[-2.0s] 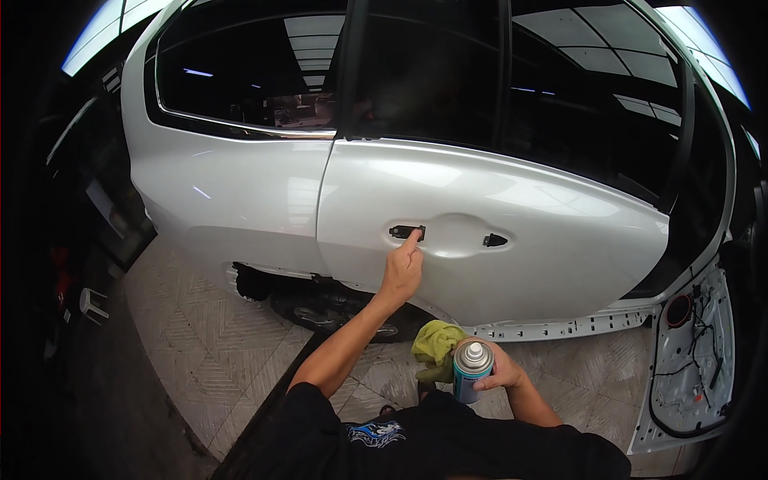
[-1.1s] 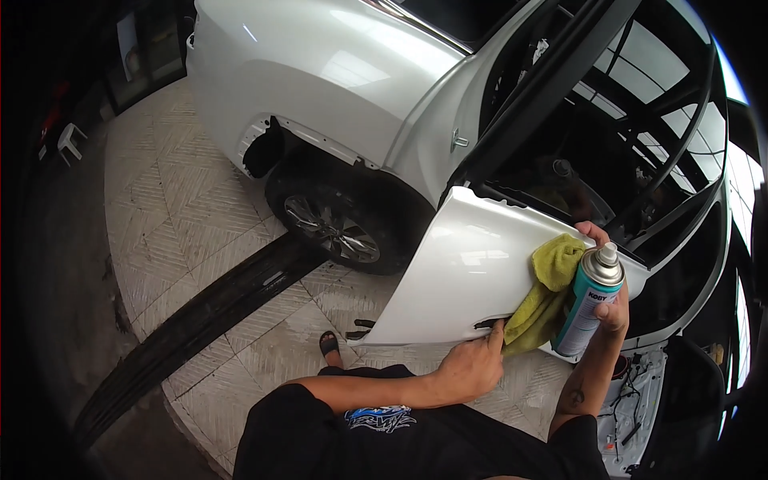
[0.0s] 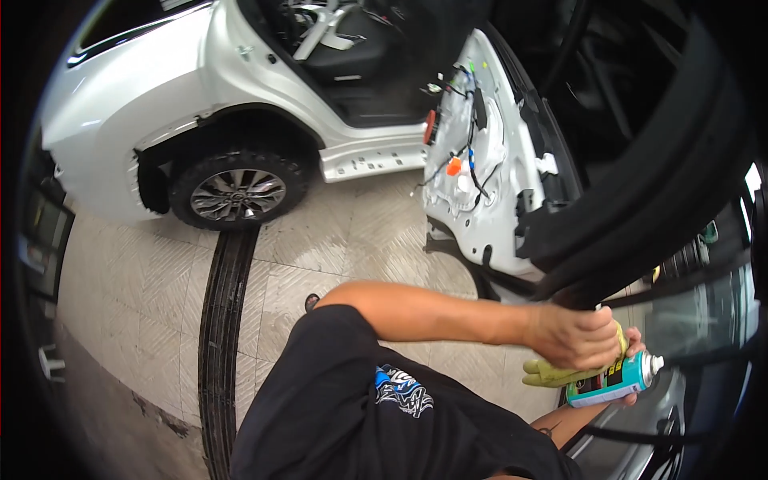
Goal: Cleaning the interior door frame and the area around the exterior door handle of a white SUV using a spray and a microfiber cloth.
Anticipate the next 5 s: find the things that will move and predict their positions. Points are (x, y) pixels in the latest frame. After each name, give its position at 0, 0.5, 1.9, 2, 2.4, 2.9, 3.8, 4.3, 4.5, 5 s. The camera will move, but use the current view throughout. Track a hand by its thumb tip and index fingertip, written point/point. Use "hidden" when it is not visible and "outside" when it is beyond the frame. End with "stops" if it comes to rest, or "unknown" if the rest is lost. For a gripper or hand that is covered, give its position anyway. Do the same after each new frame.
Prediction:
teal aerosol spray can: (612, 382) (550, 438) (410, 262) (423, 258) (417, 248) (318, 206) (323, 209) (318, 204) (308, 210) (305, 202)
yellow-green microfiber cloth: (564, 370) (525, 409) (552, 321) (526, 335) (494, 347) (436, 292) (429, 172) (410, 158) (417, 167) (423, 228)
white SUV rear door: (516, 150) (544, 189) (513, 147) (508, 147) (537, 190) stops
left hand: (598, 352)/(604, 336) (600, 379)/(602, 361) (400, 279)/(420, 220) (412, 271)/(430, 212) (411, 269)/(416, 210) (319, 220)/(309, 187) (326, 214)/(309, 197) (321, 204)/(298, 193) (312, 210)/(289, 197) (308, 205)/(290, 189)
right hand: (626, 397)/(630, 353) (564, 459)/(579, 414) (584, 322)/(587, 321) (559, 329)/(562, 331) (521, 358)/(524, 351) (447, 283)/(436, 280) (427, 164)/(433, 166) (418, 152)/(424, 147) (430, 162)/(437, 149) (427, 230)/(430, 215)

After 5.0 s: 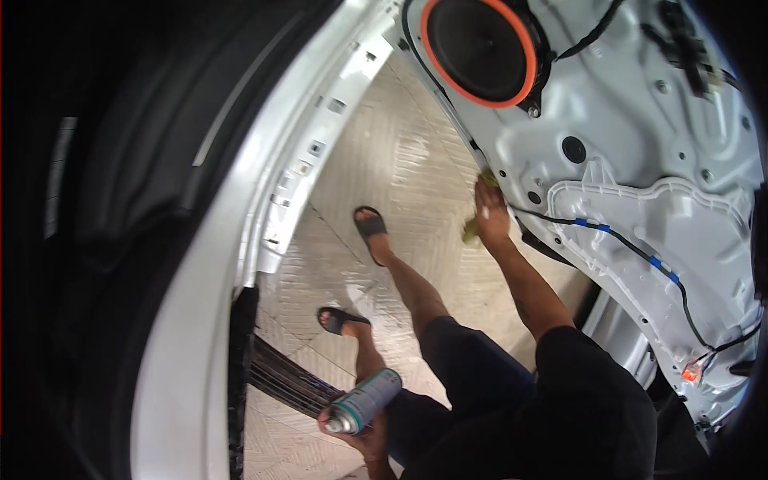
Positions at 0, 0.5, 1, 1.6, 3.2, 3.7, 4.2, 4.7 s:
teal aerosol spray can: (365, 402) (343, 390) (351, 365) (339, 374) (341, 419) (343, 449) (341, 451) (330, 448)
yellow-green microfiber cloth: (479, 209) (275, 95) (366, 52) (348, 79) (330, 97) (259, 304) (261, 298) (259, 197)
left hand: (378, 405)/(324, 410) (359, 394)/(300, 405) (370, 368)/(300, 378) (358, 385)/(284, 381) (362, 421)/(292, 437) (361, 451)/(302, 469) (359, 455)/(300, 470) (353, 449)/(289, 471)
right hand: (481, 203)/(475, 178) (280, 121)/(297, 71) (371, 38)/(364, 40) (352, 55)/(358, 65) (323, 90)/(307, 114) (261, 292)/(261, 290) (256, 307)/(255, 312) (239, 250)/(230, 220)

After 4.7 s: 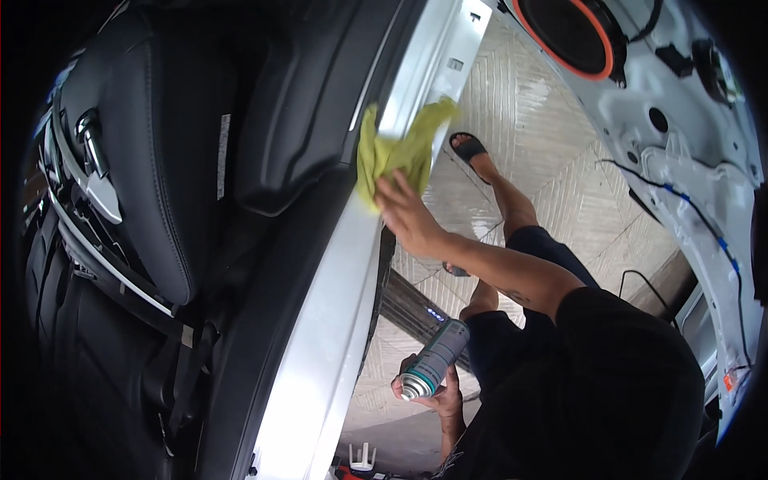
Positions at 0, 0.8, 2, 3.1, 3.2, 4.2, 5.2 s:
teal aerosol spray can: (436, 359) (452, 383) (421, 464) (418, 475) (418, 474) (418, 479) outside
yellow-green microfiber cloth: (397, 151) (454, 0) (301, 449) (308, 427) (308, 429) (346, 305) (324, 365)
left hand: (453, 363)/(397, 375) (472, 385)/(418, 404) (441, 451)/outside (437, 464)/outside (438, 462)/outside (433, 471)/outside (455, 473)/outside
right hand: (383, 193)/(373, 170) outside (319, 462)/(295, 466) (318, 430)/(301, 430) (319, 432)/(302, 431) (339, 328)/(322, 307) (345, 371)/(322, 370)

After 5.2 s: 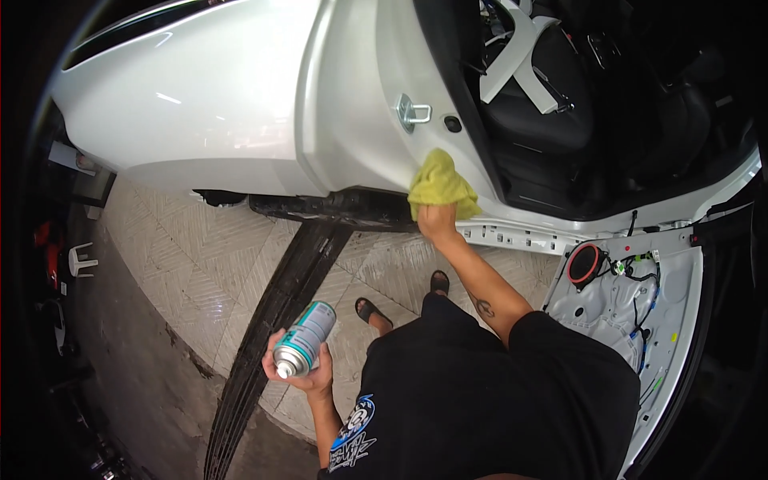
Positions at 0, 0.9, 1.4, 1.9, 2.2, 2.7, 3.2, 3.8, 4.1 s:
teal aerosol spray can: (305, 338) (346, 317) (386, 307) (380, 320) (382, 306) (410, 289) (302, 320) (220, 304) (218, 306)
yellow-green microfiber cloth: (440, 186) (468, 216) (447, 225) (450, 234) (483, 231) (474, 202) (375, 133) (318, 183) (308, 207)
left hand: (323, 341)/(268, 351) (359, 327)/(302, 324) (396, 319)/(340, 313) (390, 329)/(340, 318) (392, 318)/(347, 296) (416, 308)/(381, 279) (327, 329)/(270, 325) (225, 309)/(182, 297) (226, 315)/(179, 298)
right hand: (427, 200)/(428, 184) (485, 195)/(478, 191) (469, 201)/(456, 197) (471, 212)/(463, 211) (487, 216)/(483, 216) (448, 206)/(463, 192) (320, 157)/(324, 137) (275, 190)/(288, 174) (266, 211)/(277, 193)

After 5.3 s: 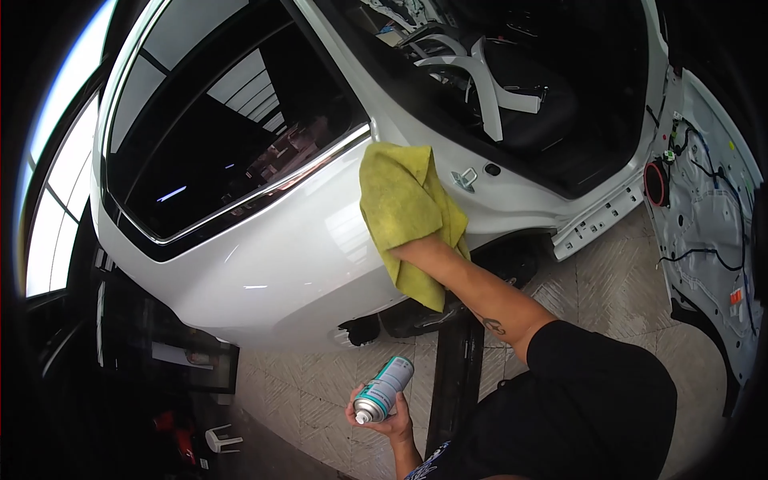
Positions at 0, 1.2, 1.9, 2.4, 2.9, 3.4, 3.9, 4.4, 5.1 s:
teal aerosol spray can: (384, 389) (419, 381) (403, 380) (403, 403) (384, 408) (373, 406) (388, 403) (382, 412) (337, 445)
yellow-green microfiber cloth: (408, 214) (375, 232) (477, 243) (405, 219) (431, 289) (490, 277) (492, 291) (462, 264) (339, 350)
left hand: (401, 394)/(351, 403) (440, 382)/(388, 402) (421, 382)/(369, 399) (423, 400)/(376, 424) (402, 406)/(359, 427) (389, 407)/(343, 426) (400, 404)/(355, 419) (399, 413)/(349, 433) (348, 446)/(313, 455)
right hand: (372, 231)/(381, 187) (348, 253)/(335, 231) (440, 294)/(433, 274) (366, 255)/(351, 226) (421, 288)/(405, 278) (465, 289)/(459, 274) (490, 255)/(476, 238) (437, 284)/(449, 263) (345, 343)/(349, 321)

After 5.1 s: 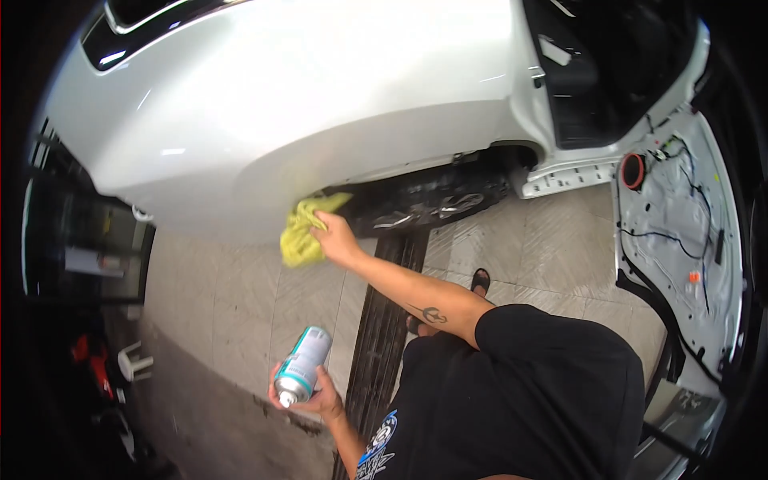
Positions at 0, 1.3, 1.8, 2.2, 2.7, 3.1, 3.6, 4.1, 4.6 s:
teal aerosol spray can: (304, 365) (287, 335) (295, 349) (291, 376) (376, 284) (603, 372) (625, 427) (648, 418) (659, 403)
yellow-green microfiber cloth: (306, 228) (449, 177) (337, 93) (497, 52) (483, 261) (571, 406) (608, 433) (629, 430) (643, 421)
white SUV rear door: (708, 222) (708, 222) (708, 222) (708, 222) (708, 222) (708, 222) (708, 222) (711, 229) (672, 195)
left hand: (318, 365)/(271, 383) (305, 338)/(252, 352) (318, 348)/(272, 367) (308, 372)/(275, 392) (367, 290)/(322, 305) (591, 382)/(616, 359) (659, 411)/(678, 393) (689, 370)/(697, 368) (663, 367)/(671, 371)
right hand: (318, 219)/(327, 191) (467, 124)/(471, 118) (328, 77)/(322, 39) outside (473, 247)/(483, 243) (575, 389)/(601, 368) (619, 423)/(632, 418) (639, 419)/(649, 412) (653, 407)/(657, 398)

